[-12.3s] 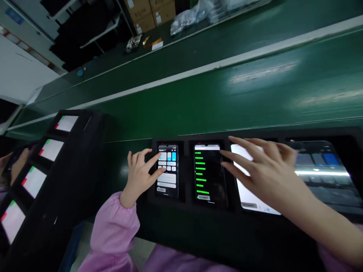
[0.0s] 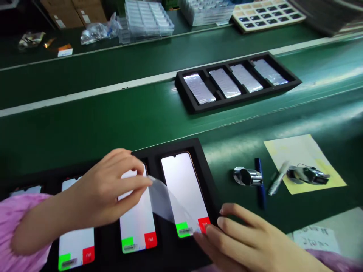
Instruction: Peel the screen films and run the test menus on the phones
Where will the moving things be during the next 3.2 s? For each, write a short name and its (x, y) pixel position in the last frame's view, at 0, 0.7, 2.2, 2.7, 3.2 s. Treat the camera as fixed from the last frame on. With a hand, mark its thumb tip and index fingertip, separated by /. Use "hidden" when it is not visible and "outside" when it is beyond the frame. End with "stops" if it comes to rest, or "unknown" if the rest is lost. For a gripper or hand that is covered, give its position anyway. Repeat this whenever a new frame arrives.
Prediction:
clear screen film with barcode label: (173, 208) (177, 154) (182, 192) stops
clear screen film with barcode label: (137, 215) (137, 215) (137, 215) (140, 174) (142, 142)
left hand: (138, 181)/(151, 182) (115, 170)/(113, 165) unknown
right hand: (216, 240)/(199, 243) (192, 148)/(190, 149) unknown

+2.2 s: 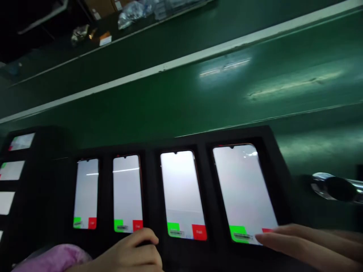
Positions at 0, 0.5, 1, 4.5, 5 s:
clear screen film with barcode label: (183, 195) (185, 159) (188, 129) (179, 183) (179, 183)
clear screen film with barcode label: (86, 193) (86, 193) (86, 193) (54, 227) (89, 195)

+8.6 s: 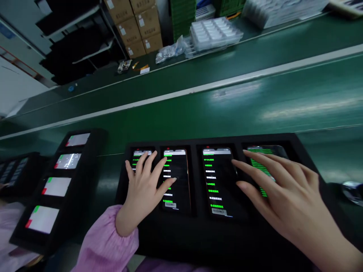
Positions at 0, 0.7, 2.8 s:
left hand: (169, 176)/(165, 159) (132, 176)/(130, 166) (161, 208)/(159, 189)
right hand: (240, 181)/(234, 162) (242, 206)/(223, 189) (243, 222)/(240, 196)

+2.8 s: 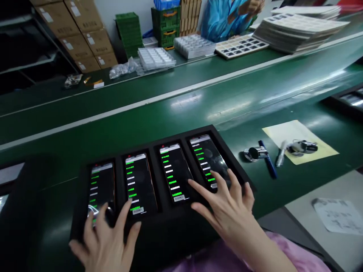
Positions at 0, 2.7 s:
left hand: (130, 218)/(125, 200) (100, 214)/(91, 202)

